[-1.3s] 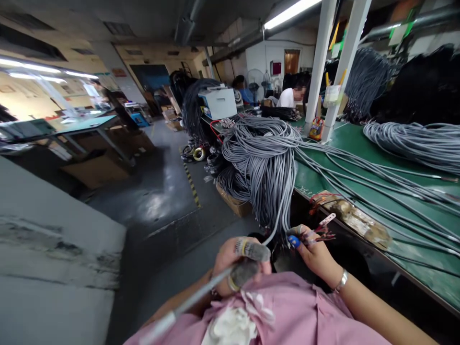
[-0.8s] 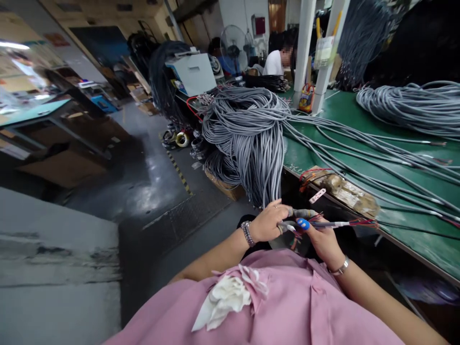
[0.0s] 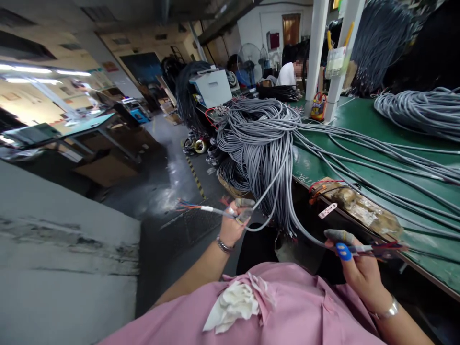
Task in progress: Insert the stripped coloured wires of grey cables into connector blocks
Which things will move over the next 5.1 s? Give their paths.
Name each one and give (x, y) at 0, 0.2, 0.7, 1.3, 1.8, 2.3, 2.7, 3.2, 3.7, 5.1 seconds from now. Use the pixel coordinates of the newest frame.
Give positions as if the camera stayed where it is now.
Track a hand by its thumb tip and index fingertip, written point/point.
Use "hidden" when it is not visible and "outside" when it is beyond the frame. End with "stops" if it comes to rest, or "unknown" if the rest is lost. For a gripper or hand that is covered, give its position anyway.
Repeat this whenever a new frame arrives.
bunch of grey cables with stripped coloured wires: (241, 215) (245, 207) (285, 228) (265, 212) (287, 232) (295, 229) (288, 221) (292, 224) (286, 221) (288, 222)
left hand: (250, 211)/(251, 204) (262, 204)/(270, 202) (300, 237)/(313, 233) (275, 209)/(280, 215) (306, 238)/(309, 234) (310, 241)/(303, 248) (305, 225)/(302, 237) (308, 234)/(302, 239) (305, 226)/(300, 238) (306, 228)/(302, 239)
right hand: (336, 248)/(327, 235) (306, 253)/(303, 253) (290, 247)/(288, 240) (299, 240)/(299, 238) (299, 240)/(299, 240) (310, 230)/(312, 233) (309, 233)/(313, 238) (308, 227)/(311, 231) (311, 225)/(311, 230) (309, 222)/(311, 228)

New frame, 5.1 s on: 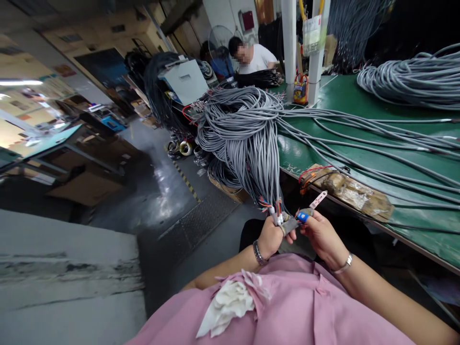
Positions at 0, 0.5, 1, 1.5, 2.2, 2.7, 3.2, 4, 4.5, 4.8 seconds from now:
bunch of grey cables with stripped coloured wires: (278, 218) (274, 215) (275, 217) (274, 215) (278, 216) (283, 208) (293, 203) stops
left hand: (297, 221)/(295, 233) (292, 218)/(289, 229) (294, 219)/(292, 231) (290, 215)/(291, 226) (296, 219)/(292, 233) (300, 219)/(294, 225) (305, 215)/(302, 220) (306, 216)/(303, 222) (309, 216)/(303, 223) (311, 216)/(304, 224)
right hand: (299, 215)/(302, 220) (314, 210)/(305, 215) (301, 220)/(302, 224) (306, 219)/(300, 231) (300, 219)/(300, 221) (333, 203)/(316, 210) (331, 195)/(314, 204) (337, 193)/(317, 200) (329, 195)/(316, 201) (328, 194)/(319, 200)

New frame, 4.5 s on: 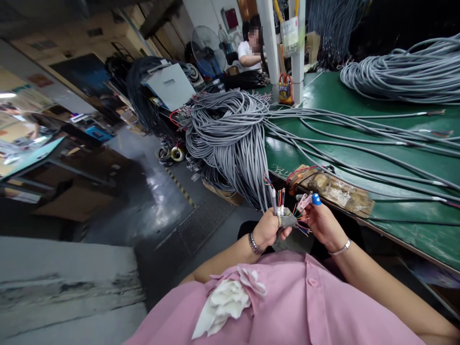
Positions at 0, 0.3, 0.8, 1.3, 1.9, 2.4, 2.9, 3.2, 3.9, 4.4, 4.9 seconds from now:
bunch of grey cables with stripped coloured wires: (280, 209) (282, 208) (275, 212) (277, 209) (275, 213) (278, 210) (278, 212) (277, 213) (275, 213) (271, 219) (283, 221)
left hand: (295, 218)/(290, 226) (297, 218)/(291, 226) (290, 222)/(284, 231) (294, 215)/(289, 224) (290, 218)/(285, 229) (296, 215)/(292, 224) (295, 215)/(292, 225) (294, 216)/(292, 228) (292, 214)/(290, 225) (288, 219)/(286, 230) (301, 233)/(294, 241)
right hand: (313, 196)/(302, 202) (312, 195)/(305, 201) (316, 194)/(302, 201) (314, 195)/(301, 202) (321, 195)/(302, 200) (317, 198)/(305, 203) (312, 194)/(302, 197) (316, 193)/(303, 198) (312, 196)/(302, 199) (313, 202)/(300, 211) (298, 219)/(296, 224)

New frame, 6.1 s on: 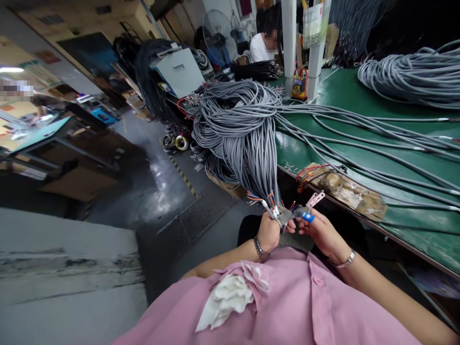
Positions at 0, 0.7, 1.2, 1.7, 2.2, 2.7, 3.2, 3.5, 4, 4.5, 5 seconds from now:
bunch of grey cables with stripped coloured wires: (275, 212) (279, 212) (277, 213) (279, 213) (277, 211) (288, 207) (288, 210) (284, 214) (286, 209) stops
left hand: (290, 211)/(293, 221) (296, 213)/(297, 223) (293, 213)/(294, 222) (294, 214)/(295, 223) (294, 212)/(293, 223) (307, 212)/(306, 222) (308, 217)/(304, 228) (305, 218)/(303, 227) (304, 211)/(303, 222) stops
right hand: (303, 214)/(302, 218) (300, 210)/(300, 216) (299, 214)/(304, 219) (301, 213)/(302, 217) (310, 215)/(309, 220) (325, 194)/(314, 200) (328, 194)/(316, 199) (322, 196)/(314, 200) stops

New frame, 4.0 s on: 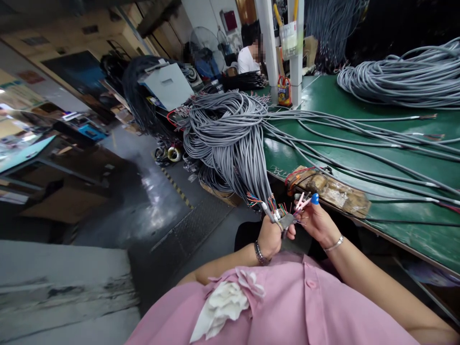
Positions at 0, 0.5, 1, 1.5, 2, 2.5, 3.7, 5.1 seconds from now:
bunch of grey cables with stripped coloured wires: (275, 214) (273, 215) (274, 214) (272, 218) (274, 214) (274, 215) (270, 217) (282, 222)
left hand: (292, 215)/(292, 225) (290, 217)/(291, 227) (291, 216)/(291, 227) (290, 220)/(289, 231) (290, 213)/(293, 223) (291, 215)/(292, 226) (288, 220)/(289, 229) (299, 232)/(293, 243)
right hand: (313, 196)/(302, 203) (314, 196)/(304, 200) (311, 197)/(301, 200) (314, 196)/(300, 203) (311, 198)/(300, 204) (309, 198)/(301, 200) (314, 204)/(302, 210) (298, 219)/(297, 222)

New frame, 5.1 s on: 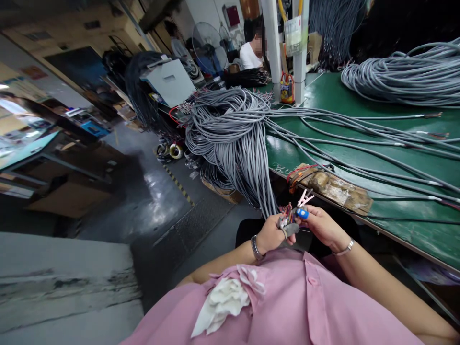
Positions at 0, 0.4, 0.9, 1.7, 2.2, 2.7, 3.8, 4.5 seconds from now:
bunch of grey cables with stripped coloured wires: (284, 218) (275, 211) (277, 210) (284, 220) (276, 212) (282, 211) (281, 208) (271, 219)
left hand: (301, 227)/(295, 238) (293, 212)/(293, 221) (294, 211)/(295, 222) (302, 228)/(295, 239) (295, 216)/(295, 226) (300, 215)/(299, 228) (295, 208)/(295, 220) (287, 219)/(287, 227)
right hand: (300, 215)/(299, 218) (310, 196)/(301, 201) (313, 191)/(305, 193) (295, 217)/(295, 222) (312, 196)/(301, 201) (312, 194)/(303, 197) (313, 193)/(306, 197) (304, 220)/(299, 219)

